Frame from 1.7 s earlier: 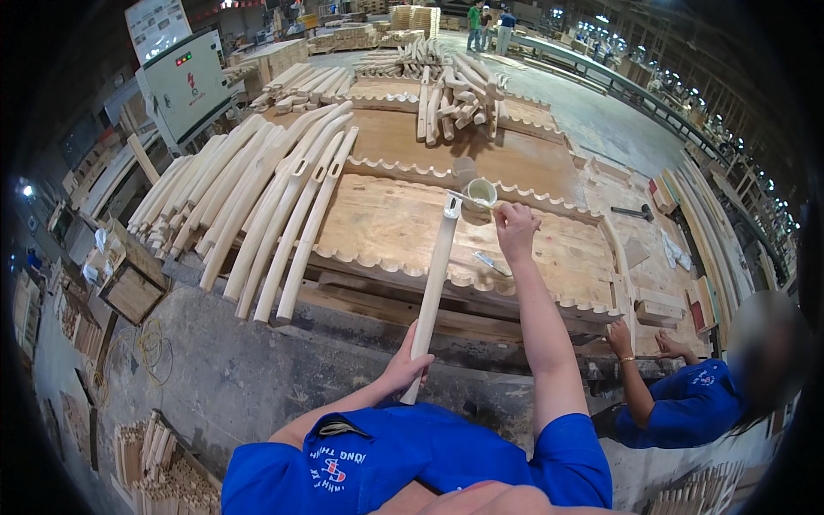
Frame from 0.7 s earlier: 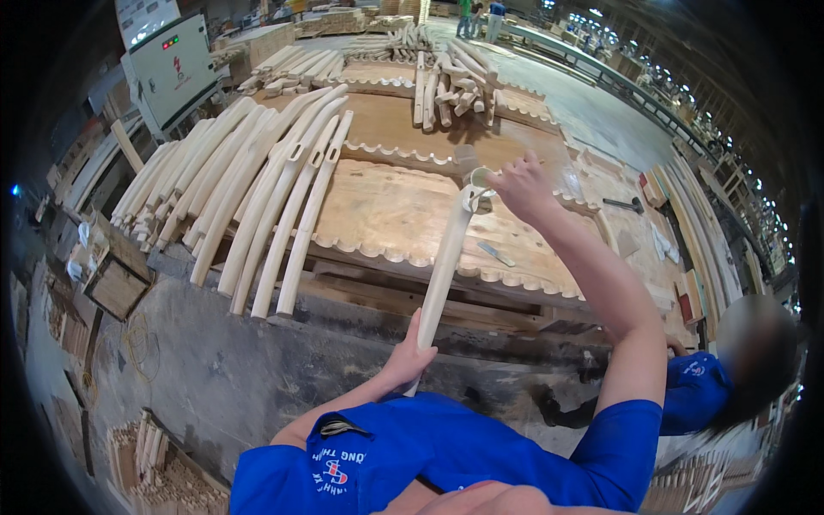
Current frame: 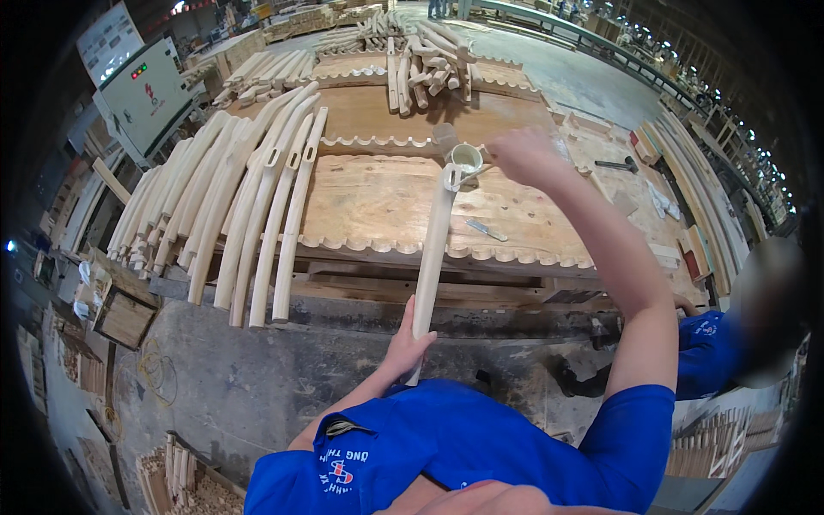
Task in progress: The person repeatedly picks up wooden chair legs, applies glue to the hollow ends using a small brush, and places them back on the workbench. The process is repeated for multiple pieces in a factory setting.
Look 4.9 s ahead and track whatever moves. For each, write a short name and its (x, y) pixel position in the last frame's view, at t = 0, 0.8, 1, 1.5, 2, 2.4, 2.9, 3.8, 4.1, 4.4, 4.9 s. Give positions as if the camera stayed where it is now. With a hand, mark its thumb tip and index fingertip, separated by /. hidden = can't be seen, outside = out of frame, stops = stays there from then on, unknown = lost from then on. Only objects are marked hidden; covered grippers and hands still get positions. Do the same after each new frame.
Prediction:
short wooden chair leg with end slot: (431, 268) (436, 267) (435, 264) (541, 263) (625, 259) (621, 250) (661, 221) stops
thin glue brush stick: (474, 173) (468, 189) (467, 198) (579, 212) (641, 330) (601, 278) (533, 207) (490, 172) (491, 182) stops
round glue cup with flap: (465, 164) (465, 164) (465, 164) (465, 164) (465, 164) (465, 164) (465, 164) (471, 170) (474, 172) stops
left hand: (433, 337)/(410, 296) (434, 337)/(414, 297) (433, 339)/(415, 297) (507, 326)/(504, 310) (634, 284)/(629, 290) (611, 282)/(605, 288) (430, 152)/(427, 158) (469, 155)/(472, 160) (472, 157)/(475, 159) stops
right hand: (503, 161)/(502, 161) (489, 195)/(492, 194) (492, 200)/(490, 204) (581, 242)/(578, 244) (651, 342)/(647, 342) (636, 311)/(632, 309) (557, 227)/(554, 218) (509, 174)/(508, 177) (510, 186)/(508, 188) (509, 185)/(504, 183) (510, 193)/(505, 192)

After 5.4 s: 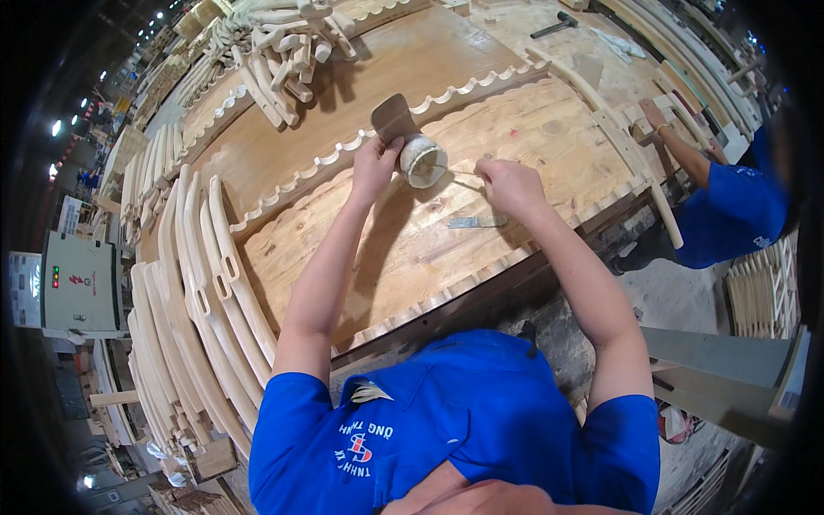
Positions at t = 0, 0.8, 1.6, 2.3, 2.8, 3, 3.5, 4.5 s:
thin glue brush stick: (460, 173) (460, 148) (447, 152) (429, 149) (404, 159) (417, 149) (414, 151) (419, 215)
round glue cup with flap: (424, 161) (399, 155) stops
long curved wooden chair leg: (171, 296) (171, 296) (192, 310) (219, 284) (321, 273) (330, 268) (388, 230) (395, 234)
left hand: (401, 138)/(402, 135) (377, 156)/(372, 170) (222, 372)/(194, 367) (245, 362)/(261, 357) (372, 332)/(380, 332) (394, 330)/(381, 330) (458, 356)/(456, 327) (436, 342)/(474, 330)
right hand: (490, 175)/(484, 174) (480, 160)/(481, 155) (468, 165)/(469, 165) (452, 161)/(451, 166) (432, 169)/(429, 174) (435, 159)/(433, 165) (434, 161)/(432, 171) (450, 209)/(443, 204)

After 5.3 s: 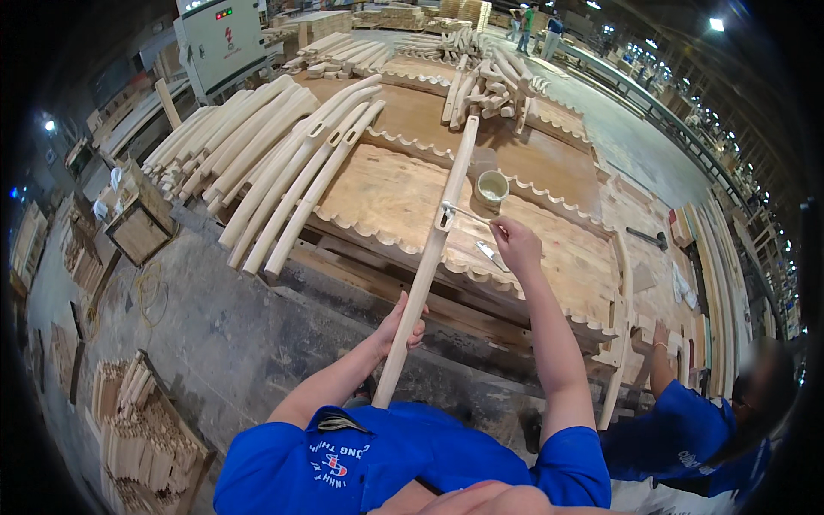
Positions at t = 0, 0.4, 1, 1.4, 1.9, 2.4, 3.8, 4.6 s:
right hand: (493, 226)/(495, 226) (500, 228)/(500, 228) (496, 237)/(498, 235) (493, 228)/(495, 228) (506, 228)/(508, 230) (480, 210)/(484, 211) (496, 236)/(498, 238) (492, 226)/(495, 227)

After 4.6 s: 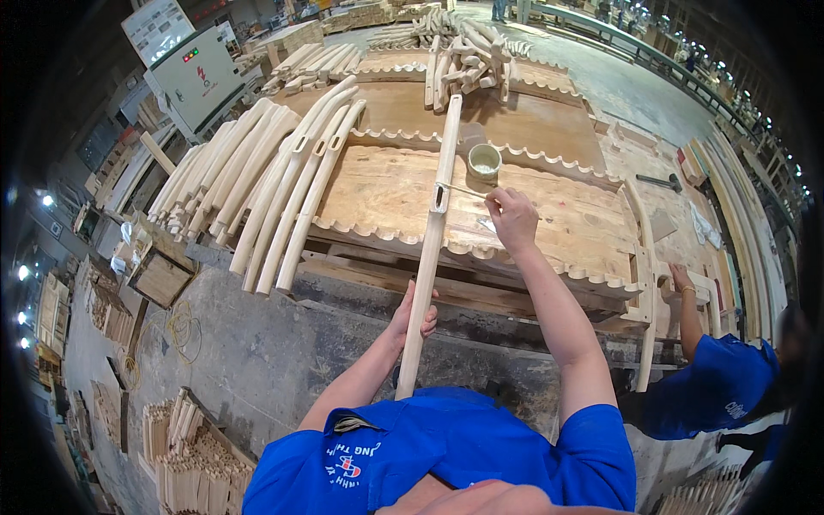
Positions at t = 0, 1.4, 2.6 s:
thin glue brush stick: (465, 191) (483, 206) (657, 321)
long curved wooden chair leg: (438, 210) (445, 205) (634, 236)
left hand: (408, 281)/(437, 295) (441, 315)/(429, 295) (608, 291)/(600, 297)
right hand: (489, 200)/(492, 201) (502, 222)/(502, 227) (647, 354)/(648, 349)

